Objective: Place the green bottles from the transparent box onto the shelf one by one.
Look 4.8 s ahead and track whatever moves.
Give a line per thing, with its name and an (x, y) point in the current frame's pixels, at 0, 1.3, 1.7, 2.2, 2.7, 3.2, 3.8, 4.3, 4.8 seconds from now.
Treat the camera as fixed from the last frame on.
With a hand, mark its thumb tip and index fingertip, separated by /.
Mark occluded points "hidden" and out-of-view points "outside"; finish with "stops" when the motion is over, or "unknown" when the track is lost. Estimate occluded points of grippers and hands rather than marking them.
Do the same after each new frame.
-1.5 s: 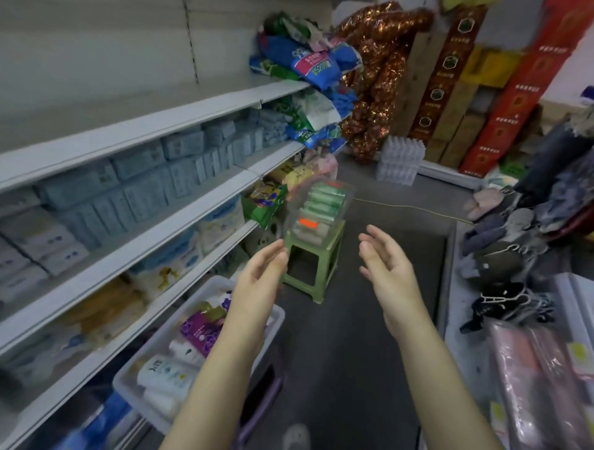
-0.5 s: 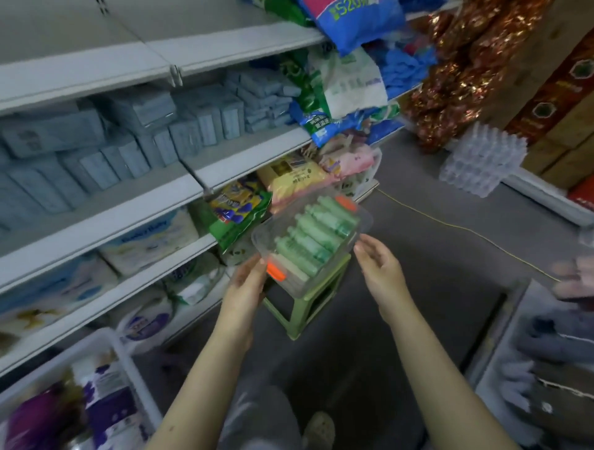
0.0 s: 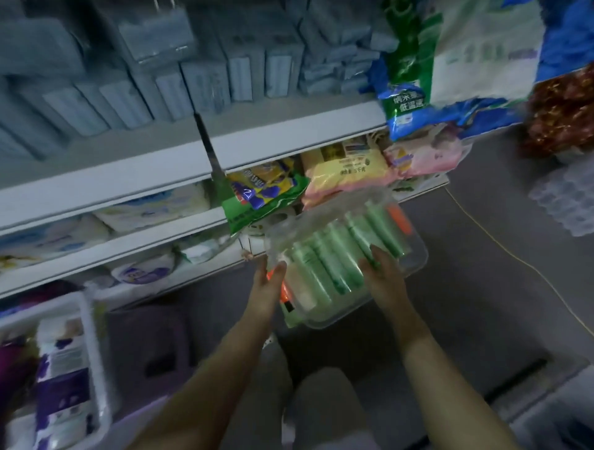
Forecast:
light green bottle: (346, 251) (342, 257) (307, 267) outside hidden hidden hidden hidden hidden
left hand: (285, 261)/(274, 257) (285, 263)/(268, 277) (313, 257)/(299, 251) unknown
right hand: (359, 260)/(369, 249) (355, 262)/(348, 259) (350, 290)/(313, 262) outside unknown

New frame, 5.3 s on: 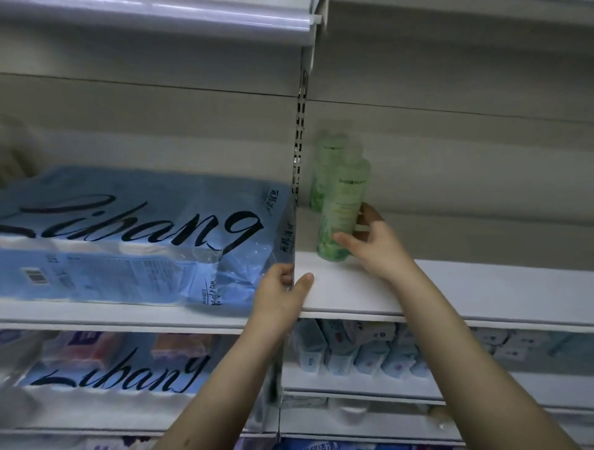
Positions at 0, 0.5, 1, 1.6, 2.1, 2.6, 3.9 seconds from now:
light green bottle: (343, 205) (334, 184) stops
left hand: (307, 269)/(297, 263) (307, 269)/(298, 261) (308, 270)/(298, 262) (347, 317)/(363, 298) unknown
right hand: (333, 232)/(343, 204) (327, 207)/(339, 185) (323, 205)/(340, 183) (465, 345)/(475, 314) unknown

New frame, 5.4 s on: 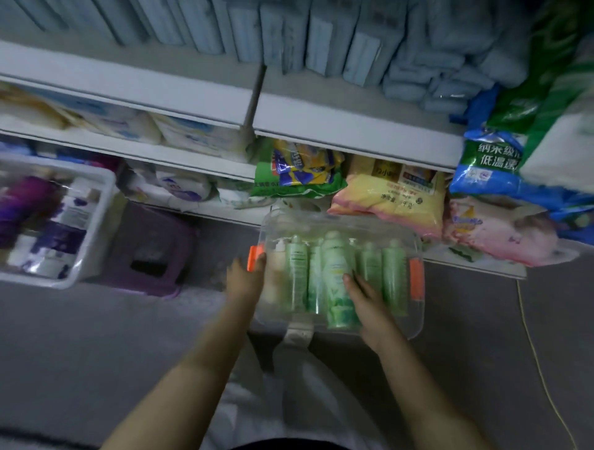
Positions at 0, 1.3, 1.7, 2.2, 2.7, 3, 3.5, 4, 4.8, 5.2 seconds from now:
light green bottle: (339, 281) outside outside hidden outside outside outside outside outside outside
right hand: (343, 276)/(344, 267) outside outside unknown

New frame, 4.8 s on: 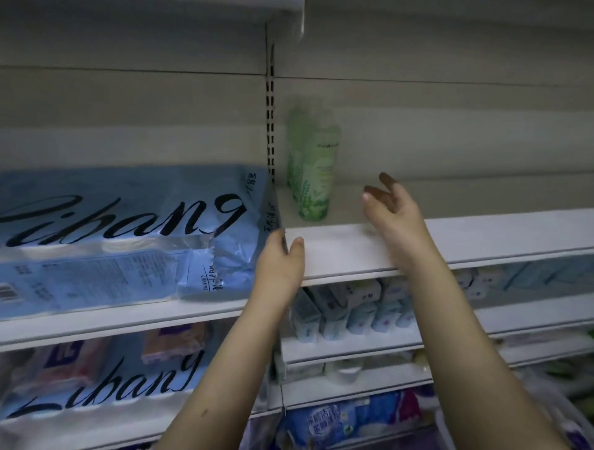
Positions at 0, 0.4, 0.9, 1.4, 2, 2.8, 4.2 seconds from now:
left hand: (296, 235)/(287, 227) (542, 323)/(564, 301) outside outside outside outside outside
right hand: (364, 196)/(379, 175) outside unknown

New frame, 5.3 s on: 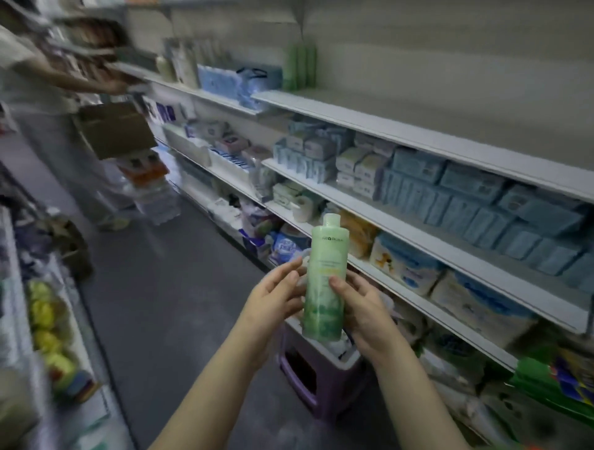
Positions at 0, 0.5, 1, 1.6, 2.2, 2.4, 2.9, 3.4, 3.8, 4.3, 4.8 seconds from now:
light green bottle: (326, 279) (285, 198) (262, 132) (271, 74) (302, 65) (303, 67) (301, 67) (312, 67) (317, 65) (324, 64) (304, 58)
left hand: (298, 274)/(305, 262) (248, 184)/(249, 177) (225, 120)/(228, 113) (243, 64)/(247, 57) (286, 64)/(284, 57) (289, 70)/(290, 64) (289, 72)/(291, 66) (289, 72)/(289, 63) (289, 73)/(291, 67) (289, 73)/(290, 68) (271, 65)/(275, 69)
right hand: (329, 282)/(325, 272) (283, 198)/(291, 192) (258, 131)/(267, 127) (267, 76)/(277, 71) (299, 69)/(305, 63) (301, 72)/(307, 66) (297, 80)/(304, 71) (305, 77)/(315, 72) (310, 74)/(318, 69) (317, 76)/(328, 69) (300, 62)/(313, 63)

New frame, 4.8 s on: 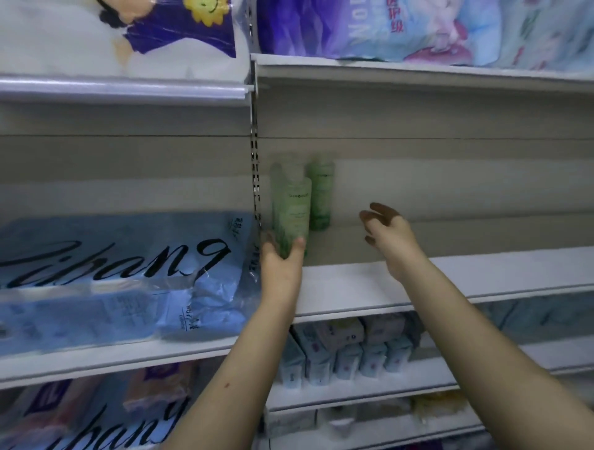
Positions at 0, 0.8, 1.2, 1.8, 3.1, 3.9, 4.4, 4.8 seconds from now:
left hand: (300, 234)/(277, 234) outside unknown

